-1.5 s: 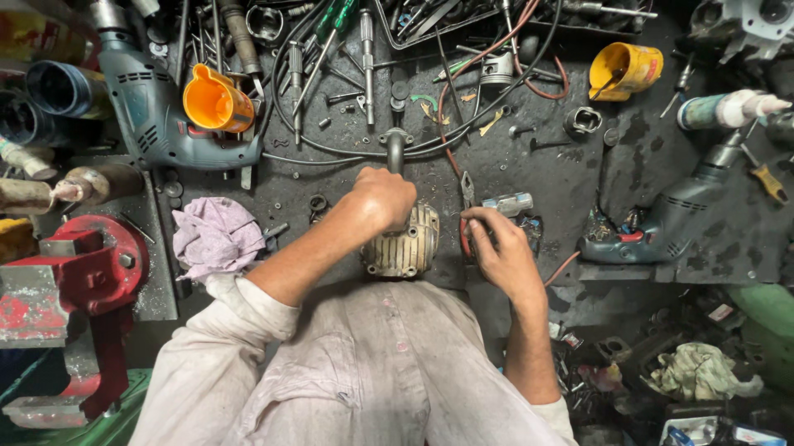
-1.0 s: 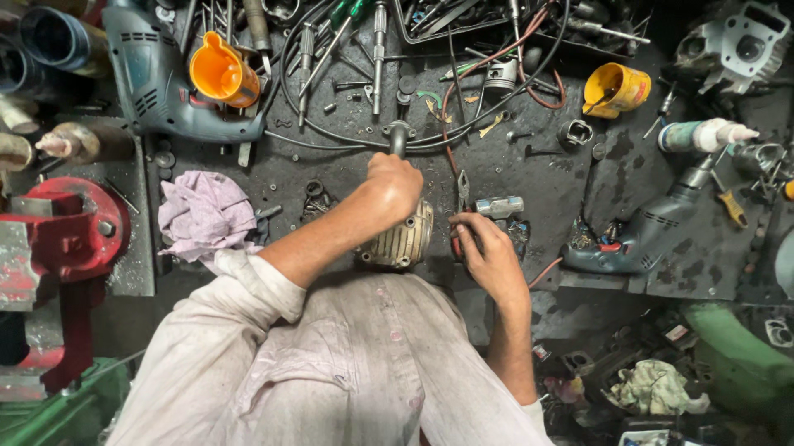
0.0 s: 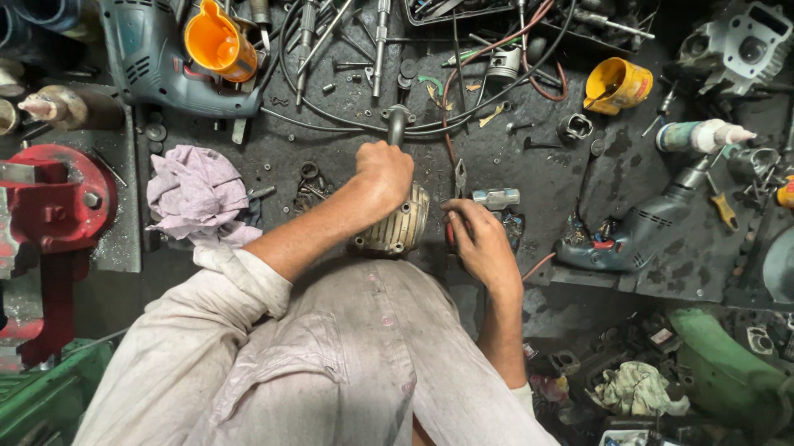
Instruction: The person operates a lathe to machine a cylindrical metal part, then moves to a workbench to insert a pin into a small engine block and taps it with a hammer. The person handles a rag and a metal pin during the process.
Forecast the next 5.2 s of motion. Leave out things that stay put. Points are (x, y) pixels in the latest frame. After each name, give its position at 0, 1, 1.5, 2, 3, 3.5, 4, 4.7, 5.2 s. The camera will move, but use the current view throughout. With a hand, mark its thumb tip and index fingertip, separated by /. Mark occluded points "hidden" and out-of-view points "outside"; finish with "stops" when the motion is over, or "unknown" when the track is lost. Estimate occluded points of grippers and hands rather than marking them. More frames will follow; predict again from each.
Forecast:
left hand: (394, 180)/(393, 174) (390, 183)/(383, 159) (374, 181)/(379, 161) (362, 188)/(376, 176) (355, 192)/(364, 185) (356, 193)/(376, 188) (359, 194)/(382, 188) (354, 197)/(380, 188) (343, 196)/(386, 194)
right hand: (453, 215)/(448, 206) (455, 246)/(451, 235) (427, 274)/(421, 264) (356, 276)/(369, 246) (339, 250)/(356, 246) stops

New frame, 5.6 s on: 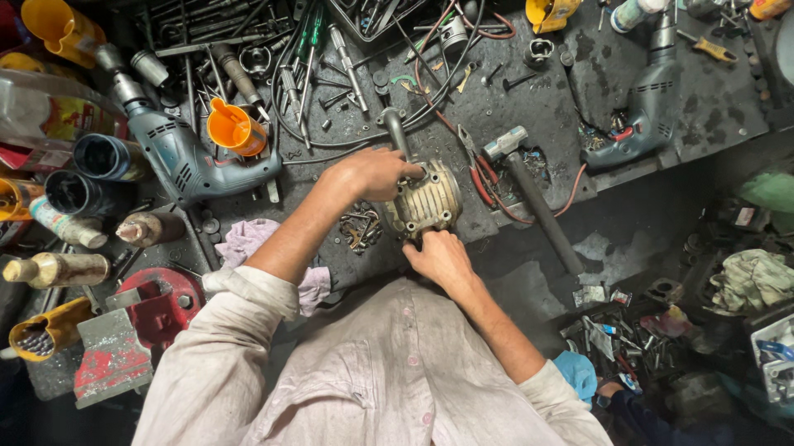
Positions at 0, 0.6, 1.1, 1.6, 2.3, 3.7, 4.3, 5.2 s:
crumpled pink rag: (253, 245) (253, 245) (253, 245) (253, 245) (281, 253) (276, 245) stops
left hand: (386, 193)/(424, 176) (381, 197)/(417, 175) (381, 195)/(406, 161) (328, 211)/(301, 194) (297, 259)/(282, 265) (448, 200)/(433, 169) (448, 195)/(432, 171) (443, 194)/(430, 171)
right hand: (405, 245)/(423, 241) (403, 245)/(424, 246) (426, 244)/(429, 238) (474, 196)/(467, 185) (468, 138)/(459, 129) (453, 164)/(462, 126) stops

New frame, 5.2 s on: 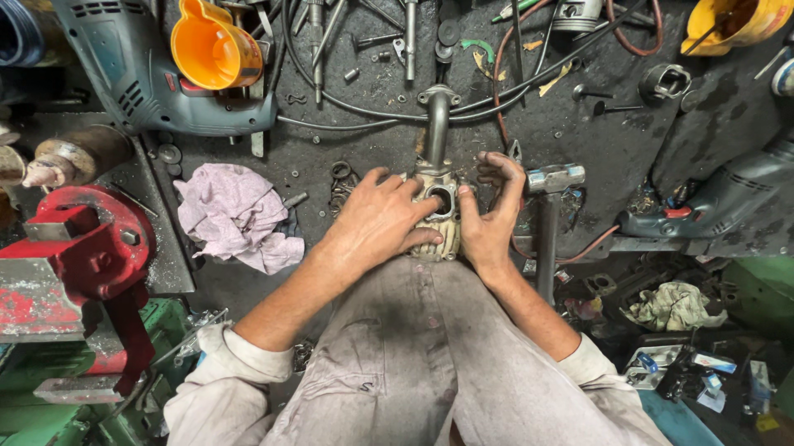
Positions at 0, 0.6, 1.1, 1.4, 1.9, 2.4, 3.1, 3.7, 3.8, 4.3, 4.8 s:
left hand: (436, 239)/(434, 201) (438, 238)/(434, 202) (439, 238)/(436, 204) (440, 238)/(434, 196) (440, 239)/(432, 206) (439, 239)/(433, 205) (439, 237)/(432, 198) (441, 237)/(438, 190) (441, 237)/(441, 183) (447, 229)/(436, 173) outside
right hand: (464, 188)/(490, 157) (462, 189)/(485, 158) (463, 188)/(484, 158) (463, 188)/(483, 158) (463, 187)/(482, 158) (463, 188)/(481, 159) (463, 186)/(487, 153) (464, 186)/(493, 153) (465, 185)/(495, 151) (465, 171)/(500, 131) (498, 180)/(532, 153)

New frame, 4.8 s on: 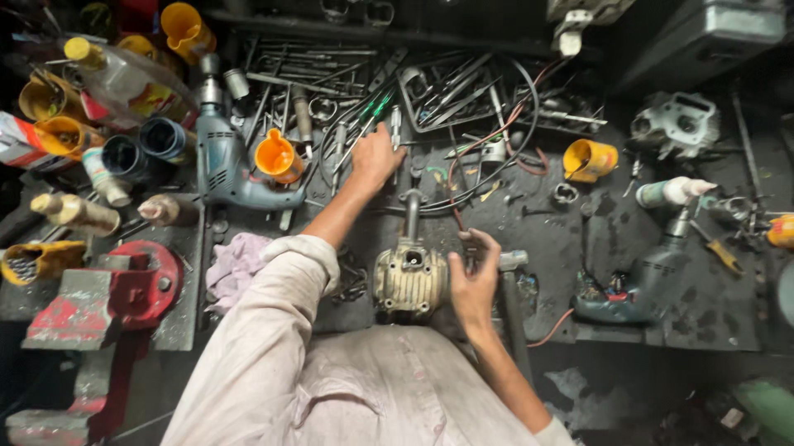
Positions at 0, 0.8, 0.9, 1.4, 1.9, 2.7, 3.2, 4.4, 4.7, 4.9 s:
steel hammer with dark handle: (512, 304) (511, 282) (512, 283) (514, 283) (515, 284) (543, 287) (547, 271) (541, 287) (541, 277) (536, 207)
long steel pin punch: (396, 139) (408, 189) (415, 202) (429, 216) (429, 223) (424, 236) (428, 239) (429, 243) (426, 236) (426, 235)
left hand: (415, 140)/(386, 126) (401, 202)/(429, 195) (412, 214)/(436, 200) (423, 233)/(446, 218) (437, 240)/(445, 222) (419, 256)/(427, 235) (425, 256)/(430, 237) (421, 254)/(424, 241) (427, 256)/(420, 242) (428, 257)/(419, 241)
right hand: (454, 252)/(475, 230) (509, 272)/(521, 261) (510, 272)/(522, 260) (511, 270)/(523, 259) (507, 264)/(523, 254) (544, 249)/(513, 254) (503, 209)/(491, 236) (474, 226)/(469, 228) (487, 222)/(473, 229) (541, 183)/(508, 180)

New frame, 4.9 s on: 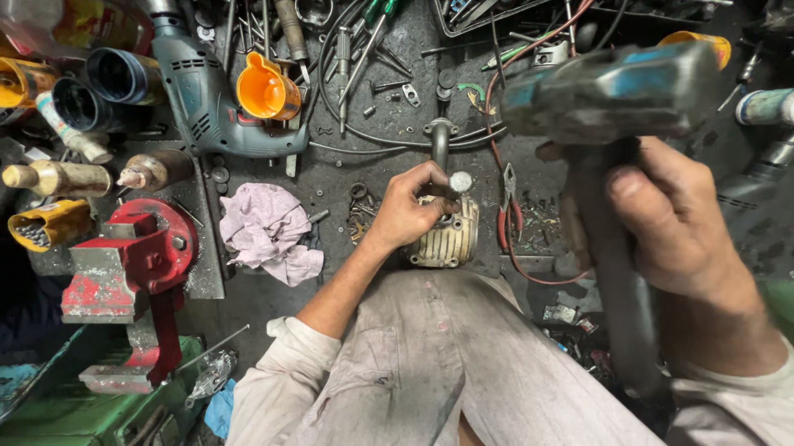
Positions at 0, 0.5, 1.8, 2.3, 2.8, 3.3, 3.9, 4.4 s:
steel hammer with dark handle: (614, 223) (607, 287) (579, 294) (578, 261) (692, 238) (577, 301) (567, 291) (704, 295)
left hand: (456, 206)/(445, 188) (445, 202)/(449, 188) (447, 209)/(444, 196) (446, 204)/(449, 190) (449, 208)/(443, 195) (449, 206)/(447, 194) (443, 200)/(452, 189) (440, 202)/(443, 190)
right hand: (626, 180)/(573, 157) (536, 197)/(527, 201) (516, 199)/(504, 223) (533, 208)/(525, 193) (640, 224)/(603, 161) (509, 207)/(498, 225) (517, 205)/(506, 223) (735, 329)/(668, 282)

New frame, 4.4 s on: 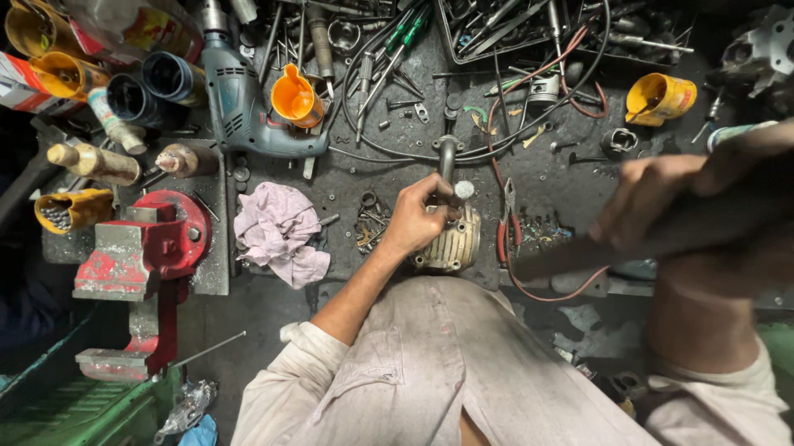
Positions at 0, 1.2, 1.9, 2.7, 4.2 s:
steel hammer with dark handle: (682, 223) (570, 295) (576, 295) (578, 299) (571, 293)
right hand: (711, 251)/(652, 215) (524, 214)/(517, 247) (515, 206)/(509, 239) (528, 216)/(512, 221) (516, 216)/(507, 234)

